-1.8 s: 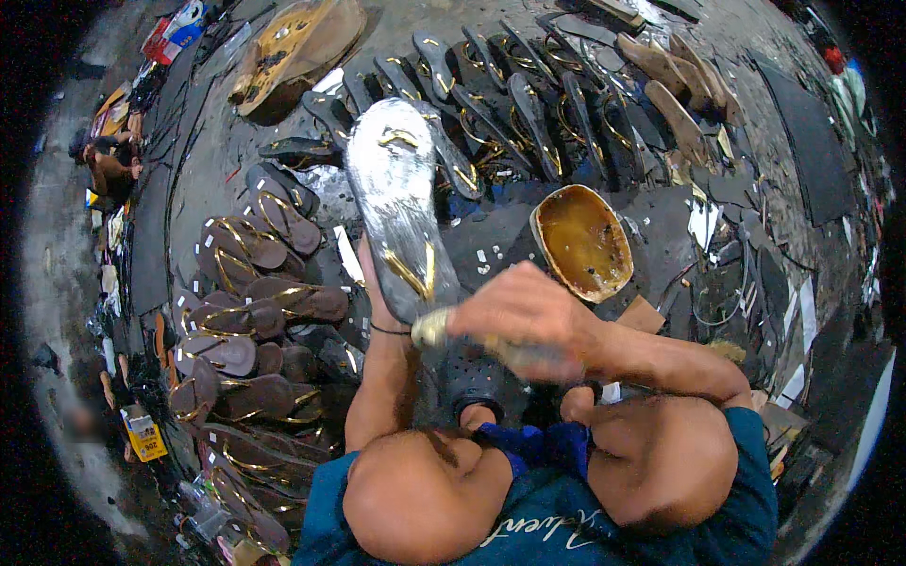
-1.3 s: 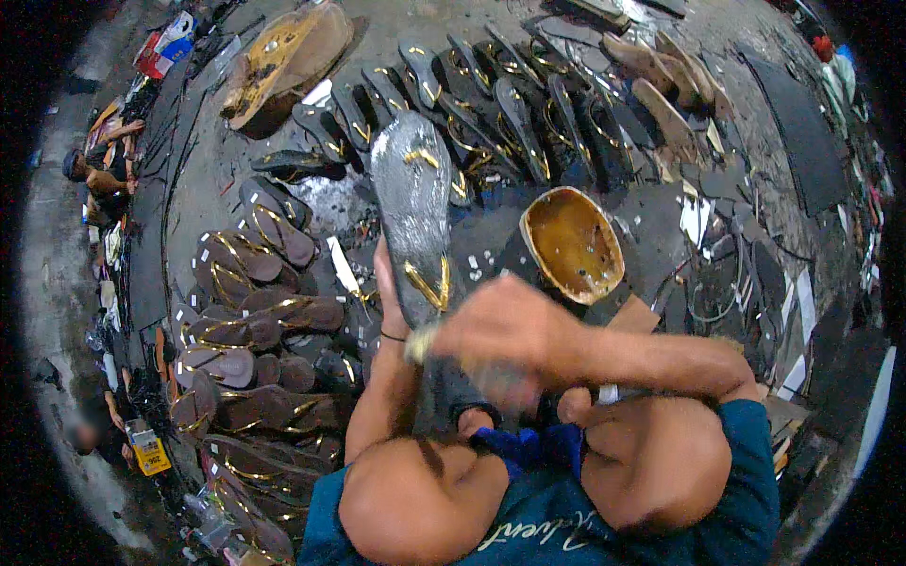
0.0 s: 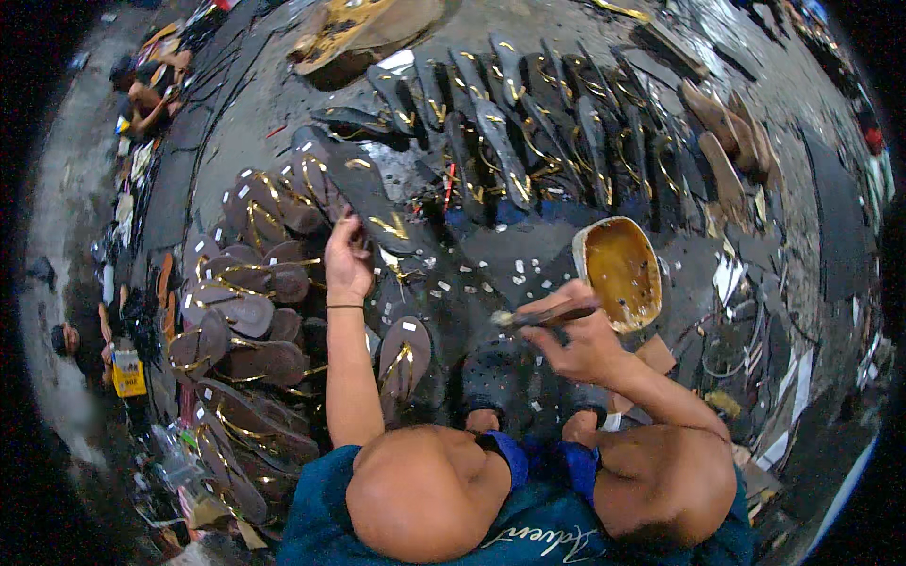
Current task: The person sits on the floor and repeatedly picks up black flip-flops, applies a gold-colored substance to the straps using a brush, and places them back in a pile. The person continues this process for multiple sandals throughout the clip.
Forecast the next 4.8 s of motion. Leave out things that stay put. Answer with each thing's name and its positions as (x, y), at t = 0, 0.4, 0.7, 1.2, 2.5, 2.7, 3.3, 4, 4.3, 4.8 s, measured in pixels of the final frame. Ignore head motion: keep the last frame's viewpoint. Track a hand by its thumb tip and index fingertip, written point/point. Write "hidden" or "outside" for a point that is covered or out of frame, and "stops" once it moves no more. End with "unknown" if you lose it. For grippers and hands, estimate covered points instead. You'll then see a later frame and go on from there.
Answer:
wooden-handled glue brush: (545, 316) (605, 300) (639, 280) (647, 258) (609, 191) (527, 326) (533, 333) (675, 327) (563, 240) (525, 381)
dark flip-flop with gold straps: (361, 195) (429, 181) stops
dark flip-flop with gold straps: (294, 263) (294, 263) (288, 269) (486, 307) (531, 291) (540, 277) (480, 278) (478, 329) (531, 234) (478, 210)
left hand: (360, 214)/(368, 199) (411, 195)/(408, 190) (362, 258)/(339, 263) (468, 340)/(461, 320) (459, 240)/(506, 227) (463, 246)/(501, 232) (418, 247)/(445, 237) (443, 303)/(470, 298) (477, 223)/(520, 226) (446, 202)/(485, 196)
right hand: (535, 344)/(527, 321) (582, 315)/(584, 302) (615, 286)/(619, 273) (642, 267)/(653, 259) (576, 219)/(574, 200) (528, 305)/(524, 288) (529, 335)/(524, 317) (657, 341)/(656, 331) (546, 257)/(543, 228) (532, 356)/(523, 337)

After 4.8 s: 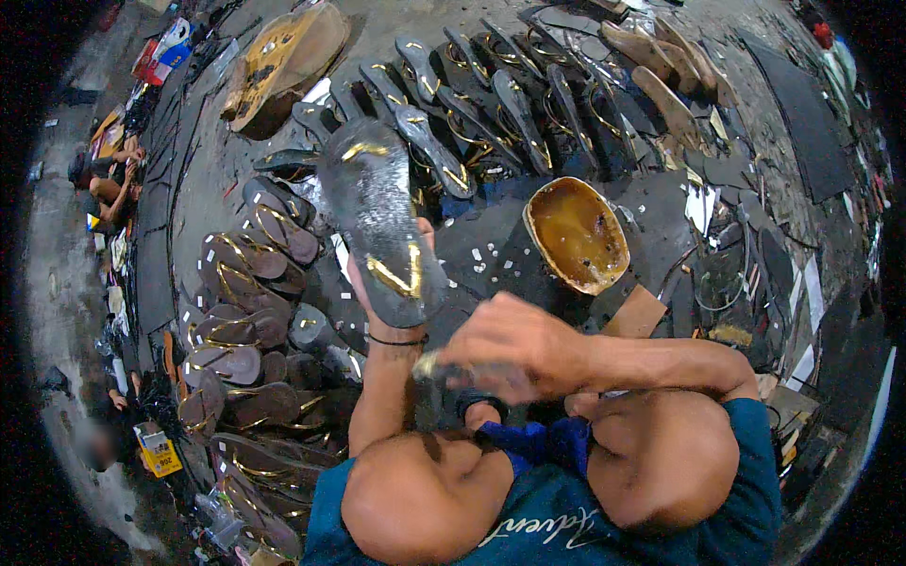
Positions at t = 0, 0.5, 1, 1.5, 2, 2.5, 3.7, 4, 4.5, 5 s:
wooden-handled glue brush: (474, 375) (471, 408) (497, 312) (551, 275) (601, 216) (622, 264) (528, 155) (471, 170) (479, 276) (633, 209)
dark flip-flop with gold straps: (379, 222) (444, 221) (410, 223) (317, 135) (321, 121) stops
dark flip-flop with gold straps: (283, 231) (283, 231) (283, 231) (283, 231) (271, 206) (407, 312) (439, 278) (469, 283) (405, 267) (415, 344)
left hand: (365, 220)/(396, 204) (413, 215)/(456, 206) (375, 226)/(408, 204) (313, 155)/(322, 143) (281, 216)/(277, 220) (405, 342)/(402, 326) (399, 241)/(440, 217) (408, 246)/(450, 219) (345, 246)/(366, 221) (386, 355)/(407, 344)
right hand: (477, 347)/(457, 332) (473, 368)/(446, 357) (488, 349)/(444, 325) (538, 294)/(536, 281) (577, 233)/(580, 225) (612, 284)/(633, 275) (486, 185)/(477, 162) (468, 199)/(465, 176) (477, 292)/(460, 270) (613, 223)/(620, 210)

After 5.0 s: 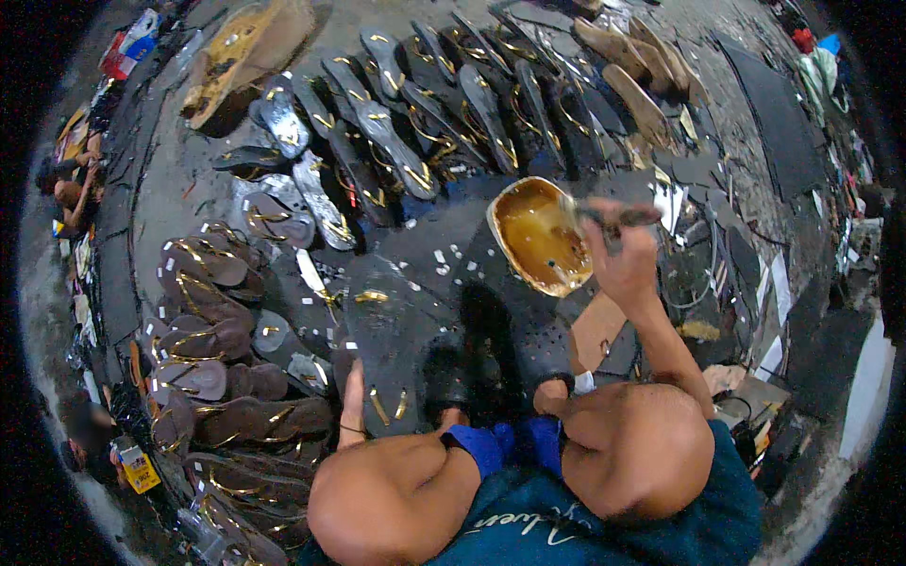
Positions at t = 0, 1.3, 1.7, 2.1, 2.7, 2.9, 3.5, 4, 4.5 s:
wooden-handled glue brush: (609, 212) (440, 404) (454, 400) (472, 291) (436, 381) (441, 357) (516, 275) (573, 211) (614, 271)
dark flip-flop with gold straps: (382, 347) (367, 213) (411, 194) (363, 223) (394, 193) (405, 197) (325, 94) (326, 85) (326, 85)
dark flip-flop with gold straps: (278, 219) (278, 219) (278, 219) (278, 219) (278, 219) (278, 219) (278, 219) (264, 226) (419, 301)
left hand: (353, 359)/(374, 346) (336, 221)/(380, 202) (391, 205)/(430, 200) (338, 238)/(376, 220) (356, 232)/(400, 216) (376, 227)/(420, 214) (301, 127)/(308, 124) (261, 224)/(248, 232) (415, 333)/(403, 317)
right hand: (588, 225)/(595, 212) (441, 386)/(406, 379) (452, 372)/(415, 358) (441, 303)/(416, 289) (437, 346)/(400, 337) (438, 334)/(398, 321) (502, 294)/(498, 279) (563, 227)/(574, 220) (604, 287)/(620, 277)

